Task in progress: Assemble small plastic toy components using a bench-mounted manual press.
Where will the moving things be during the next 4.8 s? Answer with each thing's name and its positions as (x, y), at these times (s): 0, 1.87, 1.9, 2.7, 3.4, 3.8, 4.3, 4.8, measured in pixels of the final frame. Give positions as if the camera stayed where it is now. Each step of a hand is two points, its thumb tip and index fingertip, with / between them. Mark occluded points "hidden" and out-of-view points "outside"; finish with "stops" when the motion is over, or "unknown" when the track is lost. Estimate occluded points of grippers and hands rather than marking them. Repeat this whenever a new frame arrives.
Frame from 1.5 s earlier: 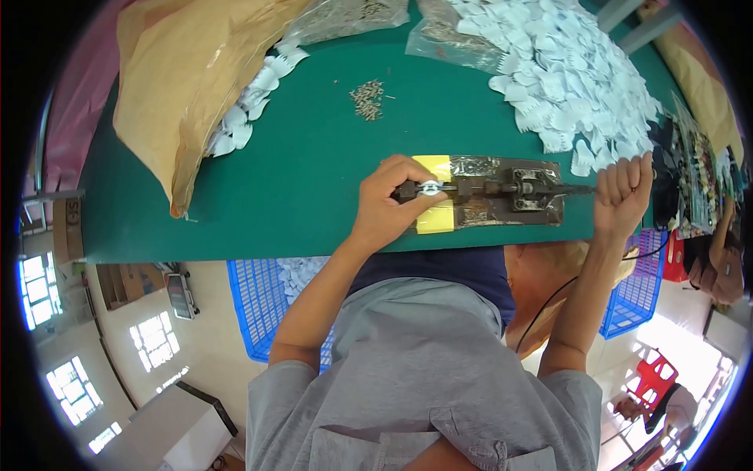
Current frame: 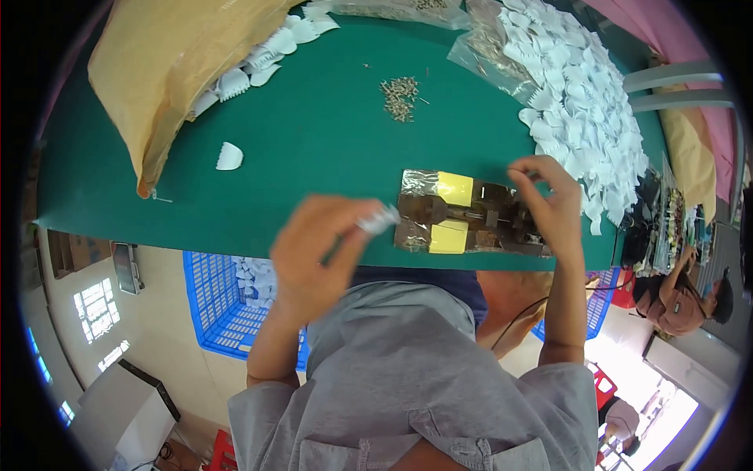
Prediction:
red-tipped press lever: (529, 188) (571, 235) stops
white toothed plastic clip half: hidden (451, 234) (452, 234) (448, 231) (451, 222) stops
white toothed plastic clip half: hidden hidden hidden hidden hidden (544, 135) (538, 127) (457, 184)
left hand: (362, 227)/(372, 210) (440, 240)/(452, 235) (441, 239)/(452, 234) (441, 237)/(449, 217) (439, 226)/(453, 199) (438, 227)/(444, 199) (450, 223)/(451, 216) (447, 221)/(443, 188)
right hand: (516, 176)/(516, 168) (474, 222)/(477, 212) (472, 222)/(475, 213) (462, 241)/(468, 228) (468, 234)/(470, 214) (543, 172)/(546, 163) (536, 128)/(544, 120) (474, 183)/(466, 163)

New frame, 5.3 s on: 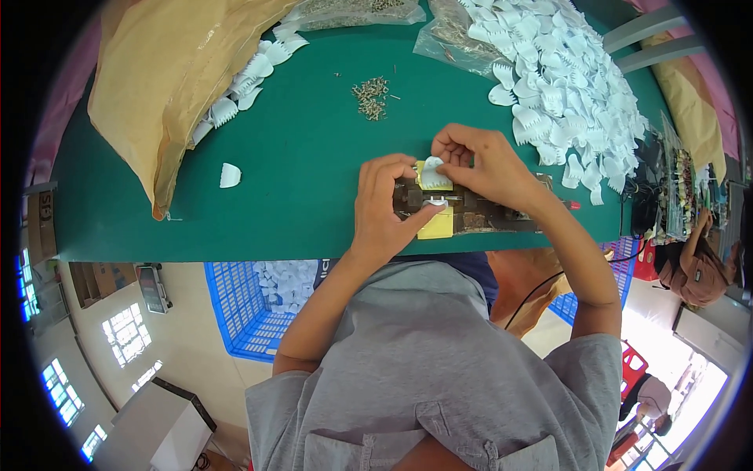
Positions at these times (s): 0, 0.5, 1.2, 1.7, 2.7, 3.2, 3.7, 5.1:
white toothed plastic clip half: (433, 172) (431, 191) stops
thin metal pin: (393, 97) (393, 97) (396, 97) (431, 100) (445, 76) stops
small metal spring: hidden hidden hidden hidden (417, 101) (421, 103) (436, 195) (437, 198)
left hand: (432, 204)/(411, 173) (431, 207)/(411, 183) (438, 212)/(424, 185) (436, 207)/(424, 183) (440, 211)/(428, 188) (441, 211)/(428, 188) (443, 210)/(430, 188) (448, 210)/(432, 194)
right hand: (442, 173)/(433, 158) (443, 190)/(438, 186) (400, 101)/(406, 97) (437, 104)/(437, 97) (453, 99)/(446, 92) (430, 103)/(428, 95) (447, 196)/(446, 192) (463, 187)/(464, 169)

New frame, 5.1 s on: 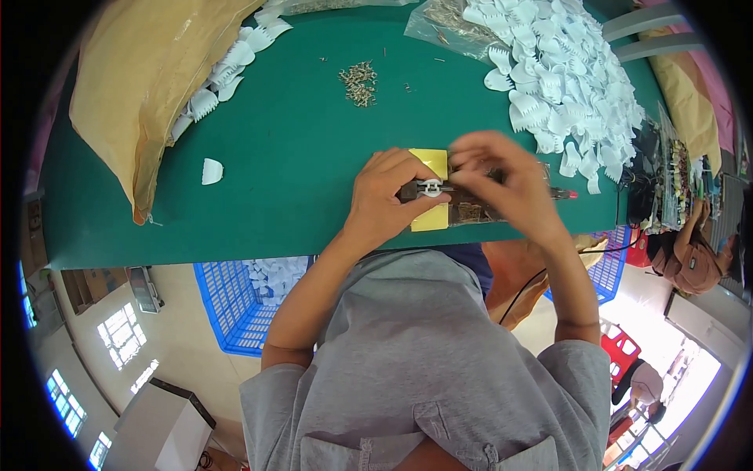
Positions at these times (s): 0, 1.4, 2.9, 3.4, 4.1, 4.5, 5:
red-tipped press lever: (564, 193) (582, 195) hidden hidden (563, 191) (563, 191) hidden
white toothed plastic clip half: (432, 192) (423, 179) hidden hidden hidden hidden hidden
white toothed plastic clip half: (432, 183) (423, 170) hidden hidden hidden hidden hidden
white toothed plastic clip half: (212, 172) (212, 172) hidden hidden (415, 221) (423, 228) (299, 229)
white toothed plastic clip half: hidden hidden hidden hidden (500, 91) (497, 74) hidden
small metal spring: (432, 187) (416, 174) hidden hidden hidden hidden hidden
left hand: (444, 201)/(427, 183) (429, 191)/(416, 174) (221, 133)/(214, 138) (277, 140)/(262, 128) (406, 221)/(406, 202) (416, 228)/(420, 220) (334, 187)/(325, 185)
right hand: (460, 176)/(461, 157) (614, 169)/(605, 185) (244, 106)/(225, 106) (289, 135)/(265, 146) (431, 222)/(430, 211) (511, 95)/(494, 79) (480, 43)/(470, 30)

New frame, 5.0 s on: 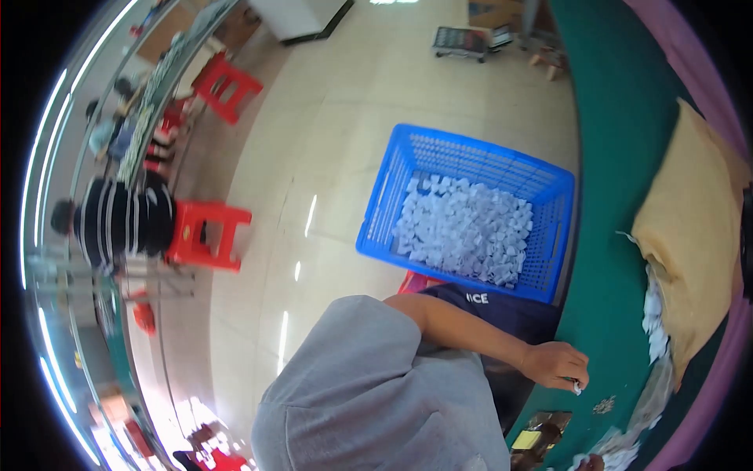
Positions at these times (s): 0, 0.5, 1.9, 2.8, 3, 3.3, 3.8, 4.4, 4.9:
white toothed plastic clip half: (576, 386) (592, 384) (596, 389) (587, 388) (584, 388) (585, 396) (544, 457) (549, 452) (551, 450)
white toothed plastic clip half: hidden hidden hidden (599, 401) (595, 415) outside outside (566, 462) (564, 457)
left hand: (572, 392)/(576, 389) (591, 391)/(593, 383) (587, 393)/(586, 386) (585, 399)/(584, 393) (576, 387)/(582, 385) (567, 385)/(581, 384) (525, 436)/(534, 446) (535, 427)/(567, 439) (529, 427)/(565, 437)
right hand: (587, 457)/(595, 452) (640, 371)/(650, 359) (600, 386)/(611, 378) (604, 398)/(614, 389) (597, 426)/(604, 418) outside outside (546, 445)/(556, 442) (528, 446)/(539, 450)

